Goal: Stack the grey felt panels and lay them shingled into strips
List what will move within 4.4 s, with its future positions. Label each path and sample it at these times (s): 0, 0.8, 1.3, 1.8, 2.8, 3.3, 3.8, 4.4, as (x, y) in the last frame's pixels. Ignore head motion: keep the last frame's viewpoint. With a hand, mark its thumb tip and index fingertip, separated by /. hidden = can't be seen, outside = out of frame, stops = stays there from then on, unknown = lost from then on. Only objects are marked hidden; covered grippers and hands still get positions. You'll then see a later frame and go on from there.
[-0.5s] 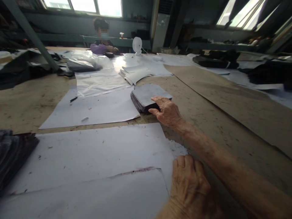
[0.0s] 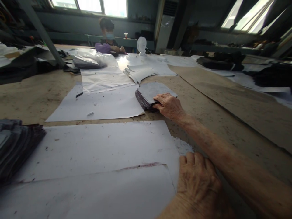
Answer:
bunch of grey felt panels with maroon backs: (155, 92) (154, 92) (153, 91) (159, 86) (200, 133) (232, 143) (199, 168) (263, 189)
left hand: (237, 193)/(217, 175) (234, 196)/(215, 174) (235, 200)/(217, 176) (228, 198)/(212, 172) (190, 139)/(184, 128) (200, 141)/(199, 133) (163, 128)/(186, 125) (193, 134)/(217, 149)
right hand: (155, 105)/(153, 100) (155, 102)/(155, 101) (156, 98)/(157, 96) (167, 82)/(166, 87) (258, 131)/(267, 133) (275, 130)/(264, 121) (231, 203)/(216, 191) unknown

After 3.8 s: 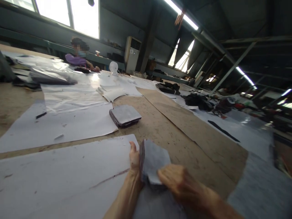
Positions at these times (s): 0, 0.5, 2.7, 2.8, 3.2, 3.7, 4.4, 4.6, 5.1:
bunch of grey felt panels with maroon backs: (154, 162) (177, 161) hidden (171, 149) (170, 151) (172, 154) (163, 150) (161, 156) (163, 164)
left hand: (132, 138)/(147, 134) (148, 139)/(160, 146) unknown
right hand: (163, 172)/(159, 170) (198, 168)/(184, 162) unknown

